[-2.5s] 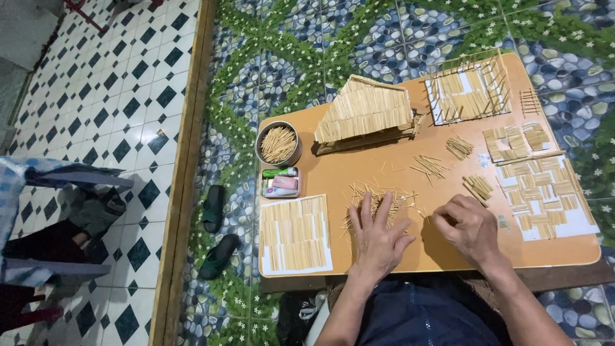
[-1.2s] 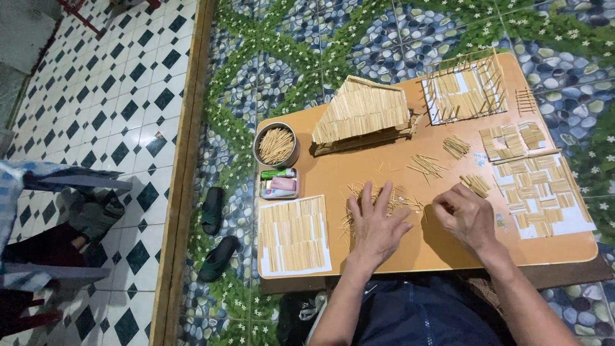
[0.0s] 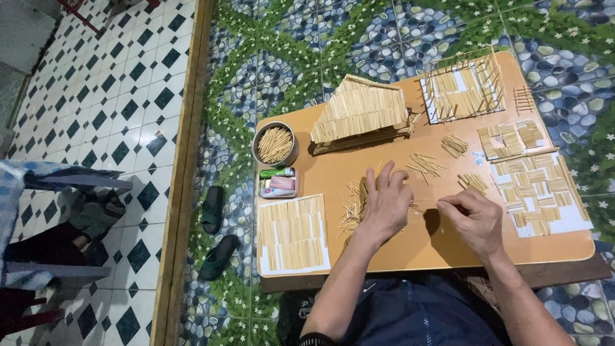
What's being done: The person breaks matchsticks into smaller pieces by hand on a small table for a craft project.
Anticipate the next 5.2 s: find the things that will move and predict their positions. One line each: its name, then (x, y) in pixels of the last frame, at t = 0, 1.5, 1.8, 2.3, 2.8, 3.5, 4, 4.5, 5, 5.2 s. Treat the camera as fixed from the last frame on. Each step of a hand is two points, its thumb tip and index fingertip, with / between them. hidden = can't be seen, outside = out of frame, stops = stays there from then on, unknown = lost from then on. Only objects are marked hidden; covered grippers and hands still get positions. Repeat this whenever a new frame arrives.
small bunch of matchsticks: hidden hidden hidden hidden hidden (473, 198) (432, 223) (408, 219) (413, 216) (413, 214)
left hand: (408, 198)/(405, 202) (381, 224)/(373, 214) (382, 226)/(376, 216) (385, 229)/(378, 216) (387, 234)/(384, 219) (384, 241)/(380, 227) (397, 251)/(389, 229) (380, 239)/(377, 228) (403, 250)/(398, 226) (400, 246)/(394, 225)
right hand: (441, 206)/(443, 203) (435, 166)/(435, 171) (418, 205)/(420, 208) (424, 174)/(428, 175) (475, 198)/(478, 193) (470, 218)/(464, 204) (446, 224)/(443, 219) (420, 220)/(416, 216) (426, 218)/(423, 212) (427, 218)/(422, 211)

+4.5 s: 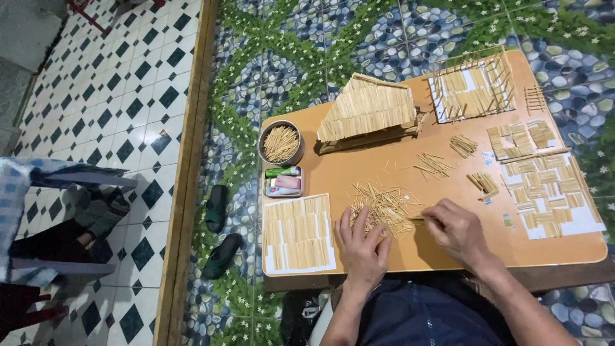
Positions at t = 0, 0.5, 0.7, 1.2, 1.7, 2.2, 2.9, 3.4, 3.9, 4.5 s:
small bunch of matchsticks: (416, 218) (421, 215) (421, 212) (403, 234) hidden hidden hidden hidden hidden (417, 230)
left hand: (388, 238)/(385, 226) (412, 248)/(406, 224) (409, 244)/(402, 224) (399, 234)/(396, 233) (376, 234)/(375, 230) (376, 234)/(374, 230) (378, 234)/(375, 230) (377, 233)/(375, 231) (383, 234)/(381, 234) (380, 244)/(379, 238)
right hand: (429, 219)/(424, 215) (435, 217)/(431, 211) (435, 217)/(431, 210) (413, 235)/(409, 231) (413, 211)/(417, 213) (415, 213)/(418, 212) (445, 173)/(440, 160) (425, 175)/(437, 168) (400, 212)/(390, 206) (432, 232)/(431, 228)

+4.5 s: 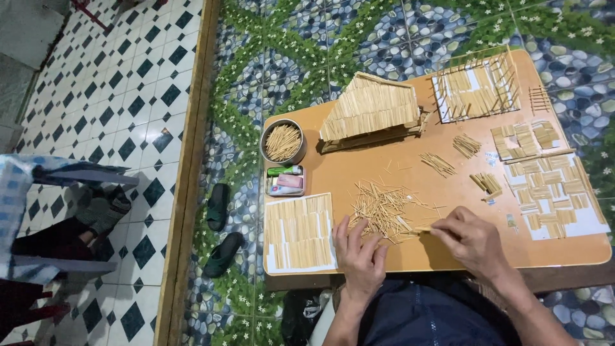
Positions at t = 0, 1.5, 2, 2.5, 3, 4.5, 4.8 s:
small bunch of matchsticks: (421, 230) (415, 213) (411, 200) (407, 203) hidden hidden hidden
left hand: (384, 243)/(383, 237) (399, 247)/(383, 221) (407, 233)/(386, 206) (410, 236)/(392, 210) (394, 226)/(385, 209) (380, 226)/(378, 224) (375, 222)/(373, 219)
right hand: (437, 232)/(436, 227) (428, 217)/(427, 216) (420, 202)/(419, 203) (418, 206)/(417, 206) (415, 215)/(412, 215) (421, 215)/(409, 205) (458, 169)/(455, 163)

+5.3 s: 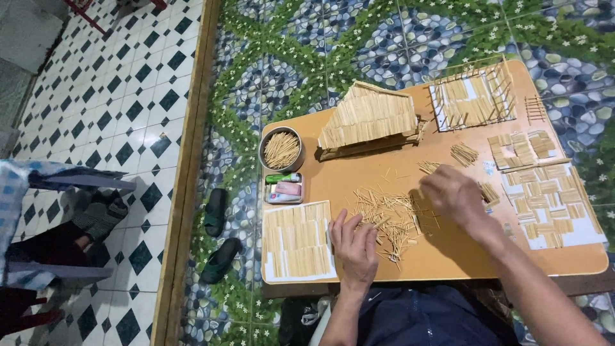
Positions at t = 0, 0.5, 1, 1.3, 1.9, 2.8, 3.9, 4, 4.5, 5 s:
left hand: (373, 230)/(373, 226) (374, 230)/(373, 226) (371, 230)/(371, 226) (370, 232)/(370, 228) (361, 233)/(361, 227) stops
right hand: (424, 184)/(424, 183) (417, 204)/(417, 202) (402, 196)/(401, 194) (406, 197)/(409, 197) (382, 190)/(380, 192) (396, 186)/(389, 178) (406, 190)/(407, 191) (406, 189)/(408, 189) (411, 193)/(410, 192) (414, 196)/(412, 199)

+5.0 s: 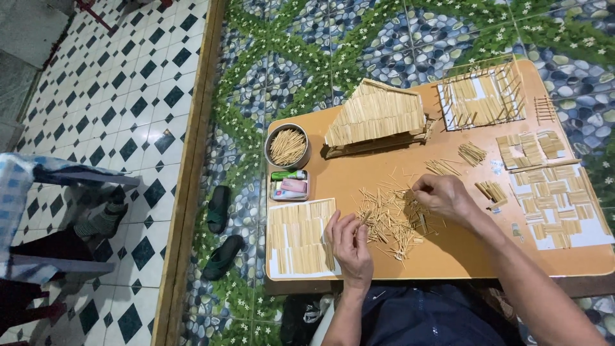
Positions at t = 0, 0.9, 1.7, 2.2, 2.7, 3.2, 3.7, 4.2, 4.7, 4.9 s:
small bunch of matchsticks: hidden (390, 206) (387, 211) (362, 210) (357, 216) (365, 220) (363, 221) (393, 225) (434, 209) (435, 210)
left hand: (363, 228)/(362, 222) (387, 214)/(391, 218) (387, 219)/(389, 227) (363, 218)/(366, 218) (352, 223)/(357, 220) (361, 230)/(362, 224) (361, 231)/(360, 225) (379, 231)/(373, 218) (377, 191)/(377, 194) (376, 193)/(375, 196)
right hand: (418, 194)/(416, 196) (402, 226)/(398, 209) (404, 236)/(398, 236) (440, 180)/(442, 180) (400, 184)/(400, 185) (405, 197)/(409, 195) (407, 189)/(408, 186) (405, 228)/(399, 223) (452, 215)/(450, 208) (452, 215)/(450, 209)

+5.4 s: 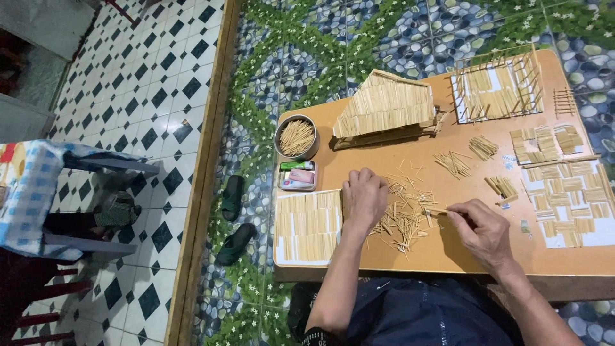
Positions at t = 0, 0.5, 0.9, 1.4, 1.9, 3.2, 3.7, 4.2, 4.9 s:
small bunch of matchsticks: (437, 210) (438, 210) (439, 212) (439, 212) (440, 214) (430, 220) (415, 241) (445, 228) (443, 228)
left hand: (384, 185)/(385, 187) (383, 193)/(385, 185) (383, 172)/(384, 178) (388, 200)/(389, 190) (366, 183)/(365, 179) (392, 208)/(396, 206) (412, 246)/(413, 243) (368, 216)/(369, 214) (381, 218)/(375, 209)
right hand: (452, 216)/(450, 211) (452, 216)/(450, 211) (453, 218)/(451, 213) (454, 218)/(452, 212) (455, 219)/(453, 214) (442, 223)/(437, 219) (423, 239)/(420, 243) (459, 230)/(456, 225) (456, 229)/(454, 225)

